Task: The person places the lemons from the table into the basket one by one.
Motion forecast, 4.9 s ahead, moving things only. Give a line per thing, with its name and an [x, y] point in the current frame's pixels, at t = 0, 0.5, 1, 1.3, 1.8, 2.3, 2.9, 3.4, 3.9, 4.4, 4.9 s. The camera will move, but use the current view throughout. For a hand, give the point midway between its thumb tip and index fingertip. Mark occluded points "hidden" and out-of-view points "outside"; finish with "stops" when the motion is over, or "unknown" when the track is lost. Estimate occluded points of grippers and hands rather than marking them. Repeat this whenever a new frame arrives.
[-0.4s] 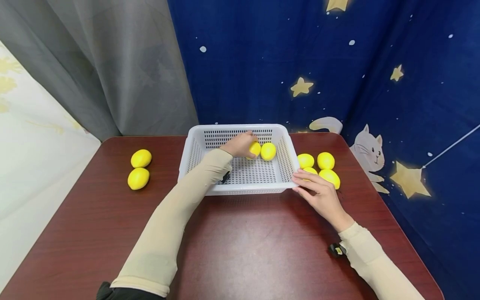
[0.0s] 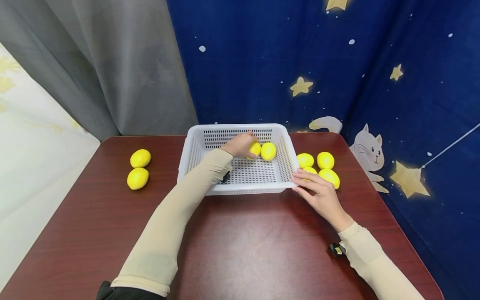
left hand: [253, 150] [254, 151] [254, 151] [254, 150] [253, 149] [253, 146] [248, 142] [246, 142] [243, 141] [236, 138] [226, 137]

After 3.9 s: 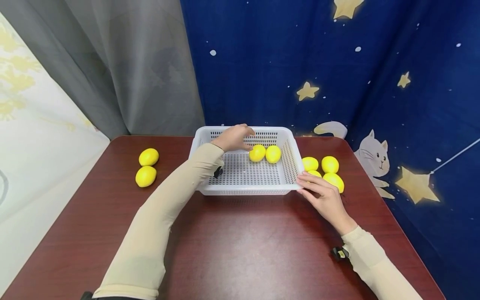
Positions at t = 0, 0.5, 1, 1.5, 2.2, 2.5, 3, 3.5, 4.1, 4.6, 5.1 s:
left hand: [249, 143] [243, 139] [233, 138] [225, 136] [214, 130] [209, 128] [199, 127] [187, 128] [175, 132] [167, 135] [160, 141]

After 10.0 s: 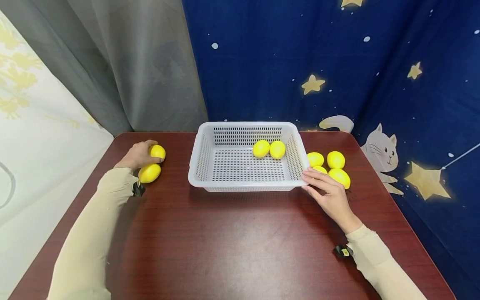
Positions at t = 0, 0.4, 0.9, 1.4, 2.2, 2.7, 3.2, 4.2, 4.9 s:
yellow lemon: [157, 153] [157, 152] [159, 148] [162, 144] [167, 139] [171, 132] [176, 128] [189, 125] [198, 123]
left hand: [154, 151] [154, 150] [156, 146] [160, 142] [164, 137] [167, 129] [172, 126] [187, 123] [195, 121]

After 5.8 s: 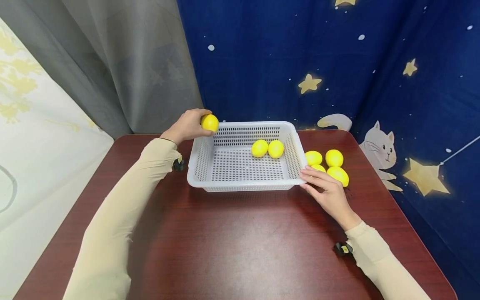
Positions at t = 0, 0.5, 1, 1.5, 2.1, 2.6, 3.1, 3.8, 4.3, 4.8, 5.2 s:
yellow lemon: [209, 123] [216, 124] [223, 126] [229, 128] [235, 131] [240, 134] [242, 136] [244, 141] [246, 144] stops
left hand: [208, 122] [215, 123] [222, 126] [229, 127] [235, 131] [239, 133] [241, 136] [244, 142] [245, 144] stops

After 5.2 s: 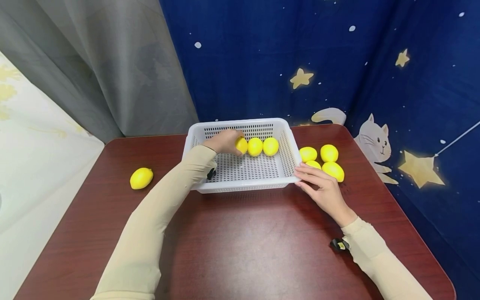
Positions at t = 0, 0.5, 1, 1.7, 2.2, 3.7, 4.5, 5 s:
left hand: [239, 146] [239, 148] [240, 148] [239, 149] [239, 149] [237, 149] [234, 144] [231, 140]

